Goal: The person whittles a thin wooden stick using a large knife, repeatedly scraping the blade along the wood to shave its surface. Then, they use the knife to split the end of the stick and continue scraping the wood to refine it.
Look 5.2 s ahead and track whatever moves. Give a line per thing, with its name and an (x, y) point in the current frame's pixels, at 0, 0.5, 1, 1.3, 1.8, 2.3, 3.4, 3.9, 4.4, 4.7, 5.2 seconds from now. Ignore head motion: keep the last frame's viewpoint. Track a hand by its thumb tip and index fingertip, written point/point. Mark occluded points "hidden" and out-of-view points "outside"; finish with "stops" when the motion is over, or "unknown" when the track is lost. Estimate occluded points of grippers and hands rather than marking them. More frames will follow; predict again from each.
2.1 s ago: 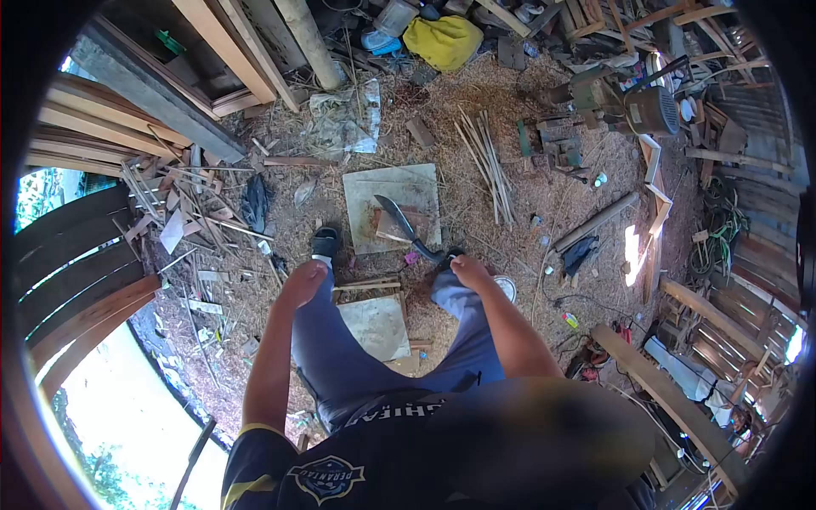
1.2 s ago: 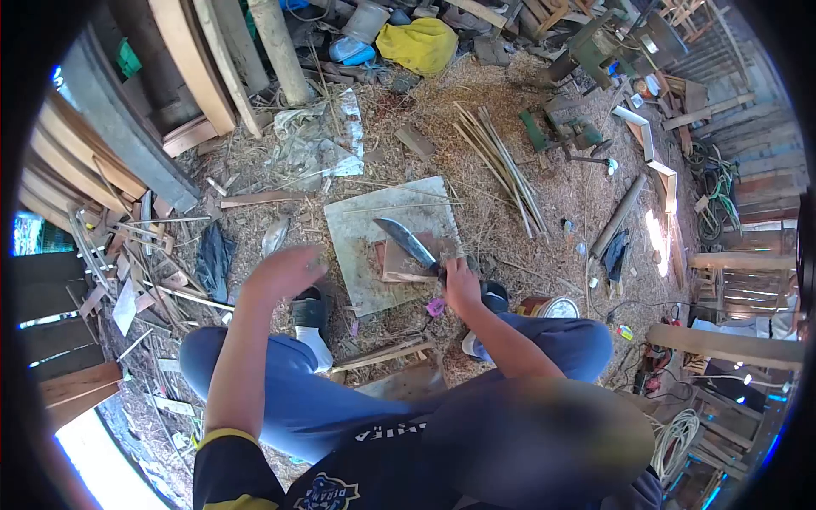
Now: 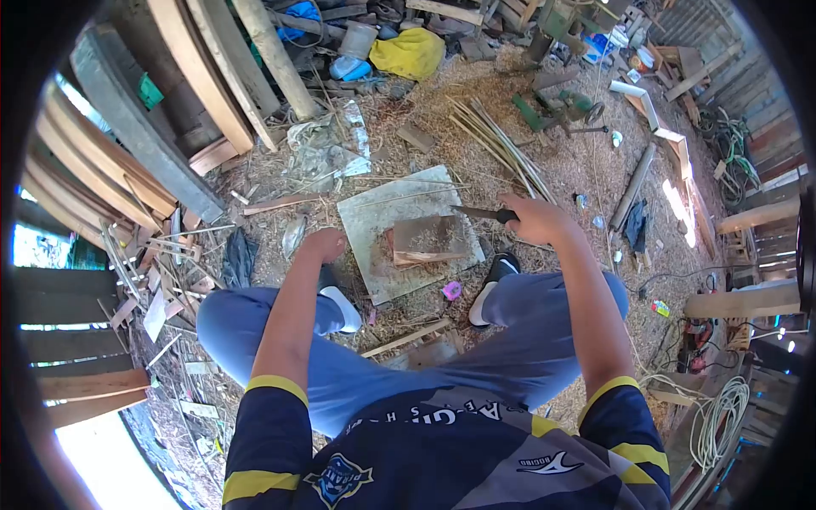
large knife with black handle: (487, 213) (504, 197) (504, 179) (519, 177) (527, 181) (532, 206) (493, 206) (495, 188) (440, 215) (451, 216) (451, 210)
thin wooden stick: (405, 196) (405, 196) (417, 196) (419, 196) (414, 198) (429, 247) (403, 233) (410, 226) (409, 231) (407, 226) (398, 232)
left hand: (342, 246)/(337, 244) (375, 206)/(378, 198) (400, 201)/(403, 196) (398, 198)/(398, 196) (391, 214)/(400, 209) (420, 232)/(424, 226) (411, 226)/(406, 210) (394, 198)/(411, 204) (376, 211)/(409, 221) (388, 202)/(383, 201) (340, 208)/(352, 191)
right hand: (512, 229)/(505, 202) (535, 223)/(532, 189) (533, 204)/(532, 174) (546, 206)/(550, 168) (555, 215)/(566, 170) (553, 232)/(569, 190) (521, 236)/(530, 205) (500, 225)/(503, 222) (451, 251)/(443, 270) (459, 247)/(449, 269) (459, 246)/(450, 266)

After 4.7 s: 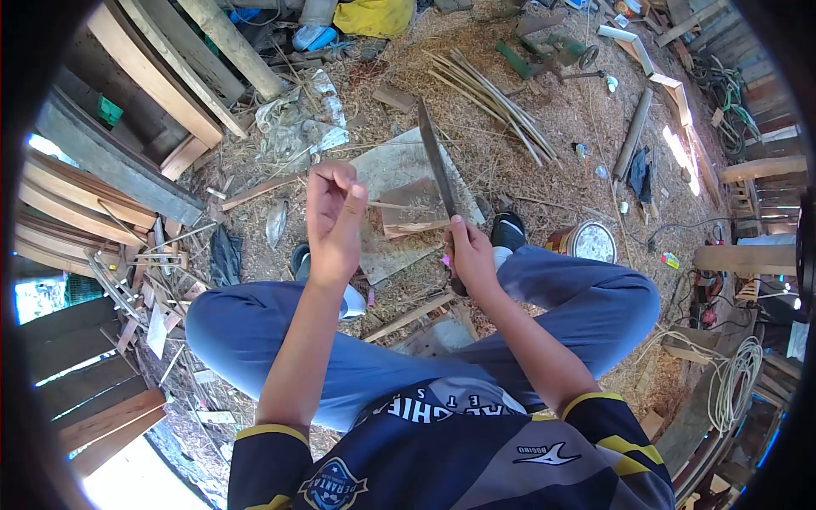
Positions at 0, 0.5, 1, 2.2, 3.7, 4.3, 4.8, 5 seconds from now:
large knife with black handle: (441, 182) (440, 176) (437, 174) (419, 179) (403, 197) (406, 197) (379, 214) (379, 214)
thin wooden stick: (386, 205) (378, 215) (370, 203) (398, 197) (447, 217) (453, 220) (436, 239) (438, 233)
left hand: (357, 181)/(351, 180) (299, 199)/(311, 175) (340, 192)/(327, 178) (373, 200)/(372, 190) (415, 227)/(420, 221) (420, 237)/(429, 233) (410, 259)/(416, 258) (406, 258)/(409, 260)
right hand: (455, 218)/(446, 242) (455, 217)/(446, 241) (453, 220)/(445, 241) (449, 249)/(445, 259) (449, 262)/(449, 260) (454, 258)/(454, 264) (436, 275)/(438, 274) (430, 272)/(433, 272)

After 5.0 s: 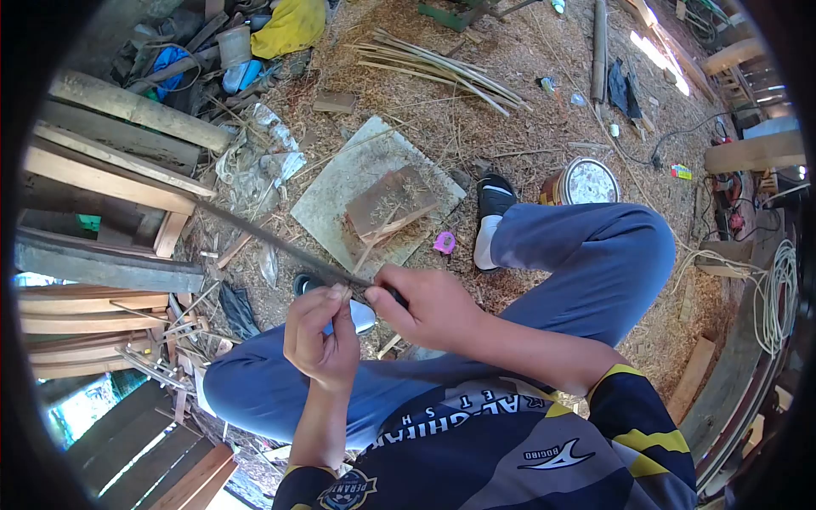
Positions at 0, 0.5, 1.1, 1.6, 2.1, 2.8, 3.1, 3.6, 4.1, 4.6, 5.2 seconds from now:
large knife with black handle: (303, 258) (308, 248) (317, 240) (336, 235) (350, 233) (369, 223) (379, 226) (420, 224) (349, 229) (314, 241) (330, 232)
thin wooden stick: (365, 258) (363, 255) (358, 253) (345, 249) (342, 245) (360, 235) (357, 235) (354, 232) (347, 235) (362, 241) (373, 244)
left hand: (342, 293)/(338, 300) (344, 293)/(336, 298) (336, 292)/(330, 295) (317, 279)/(307, 280) (313, 270)/(303, 272) (324, 263)/(318, 257) (320, 259)/(315, 252) (315, 257)/(307, 250) (312, 262)/(306, 254) (334, 273)/(330, 268) (349, 274)/(344, 270)
right hand: (372, 299)/(383, 293) (378, 289)/(390, 284) (384, 287)/(396, 282) (393, 272)/(406, 272) (404, 269)/(419, 270) (419, 262)/(427, 267) (418, 258)/(432, 268) (440, 242)/(451, 254) (398, 266)/(408, 266) (389, 289)/(398, 282) (398, 278)/(407, 276)

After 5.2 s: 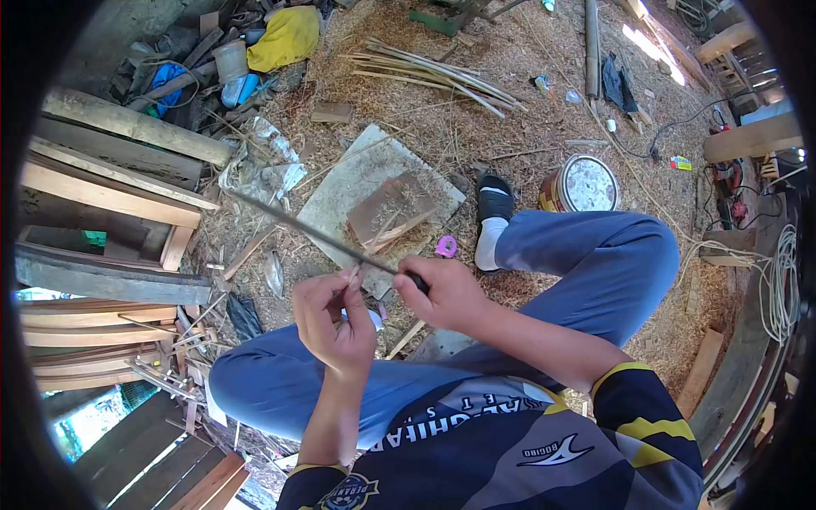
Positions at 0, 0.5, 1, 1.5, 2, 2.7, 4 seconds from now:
large knife with black handle: (329, 241) (330, 250) (354, 241) (368, 227) (397, 222) (421, 233) (330, 238)
thin wooden stick: (369, 251) (361, 250) (364, 255) (360, 248) (344, 247) (336, 249) (355, 245)
left hand: (346, 280)/(341, 277) (337, 279)/(329, 277) (345, 279)/(337, 279) (333, 273)/(327, 273) (318, 271)/(311, 272) (311, 269)/(305, 268) (325, 267)/(318, 265)
right hand: (395, 283)/(405, 280) (396, 287)/(406, 284) (404, 273)/(414, 275) (408, 258)/(422, 265) (425, 249)/(438, 255) (440, 246)/(451, 254) (390, 276)/(400, 276)

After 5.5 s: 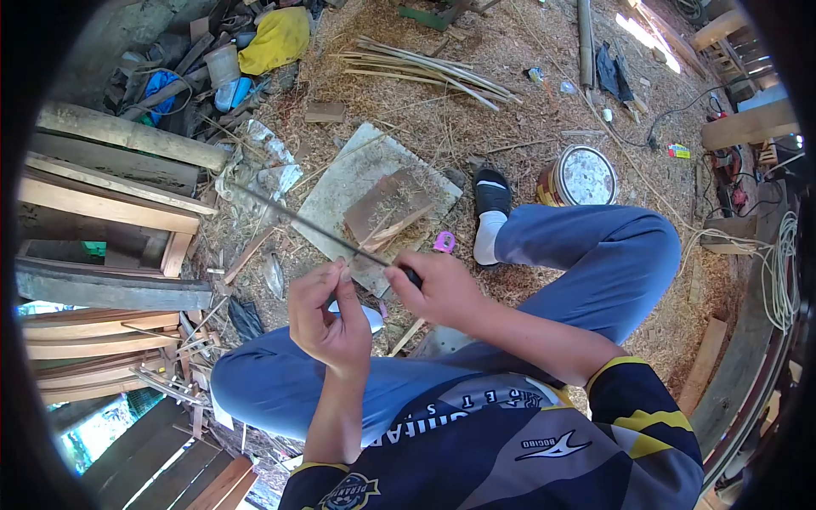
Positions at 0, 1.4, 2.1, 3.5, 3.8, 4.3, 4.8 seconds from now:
large knife with black handle: (334, 238) (333, 229) (335, 229) (358, 221) (373, 220) (410, 218) (353, 218)
thin wooden stick: (361, 246) (353, 237) (357, 235) (344, 234) stops
left hand: (339, 275)/(335, 274) (333, 264)/(318, 268) (336, 258)/(324, 262) (318, 254)/(303, 259) (308, 258)/(299, 259) (310, 255)/(296, 258) (308, 249)/(297, 247)
right hand: (387, 275)/(400, 278) (388, 267)/(402, 270) (391, 265)/(405, 268) (402, 250)/(418, 254) (412, 243)/(428, 250) (435, 235)/(449, 246) (397, 246)/(406, 248)

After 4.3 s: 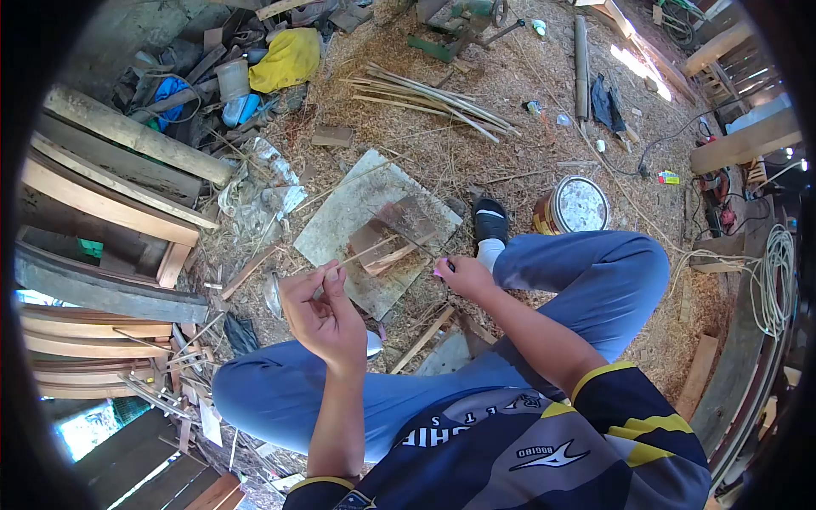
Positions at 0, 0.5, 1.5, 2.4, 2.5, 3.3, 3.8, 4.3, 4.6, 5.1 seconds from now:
large knife with black handle: (414, 244) (365, 241) (412, 239) (466, 181) (466, 175) (380, 167) (216, 214) (229, 234) (262, 161) (289, 85)
thin wooden stick: (361, 252) (362, 253) (360, 253) (337, 263) (331, 265) (352, 290) (289, 324) (269, 287) (295, 264) (291, 264)
left hand: (333, 272)/(321, 274) (331, 267)/(321, 264) (322, 270)/(315, 269) (245, 324)/(246, 324) (247, 326)/(248, 327) (346, 324)/(341, 306) (276, 307)/(302, 313) (264, 272)/(282, 266) (290, 266)/(308, 270) (286, 267)/(304, 271)
right hand: (439, 260)/(451, 272) (407, 268)/(414, 271) (434, 261)/(447, 272) (443, 190)/(436, 196) (440, 186)/(434, 191) (361, 234)/(367, 241) (329, 262)/(355, 218) (293, 239)/(323, 197) (325, 176)/(365, 137) (350, 116)/(401, 96)

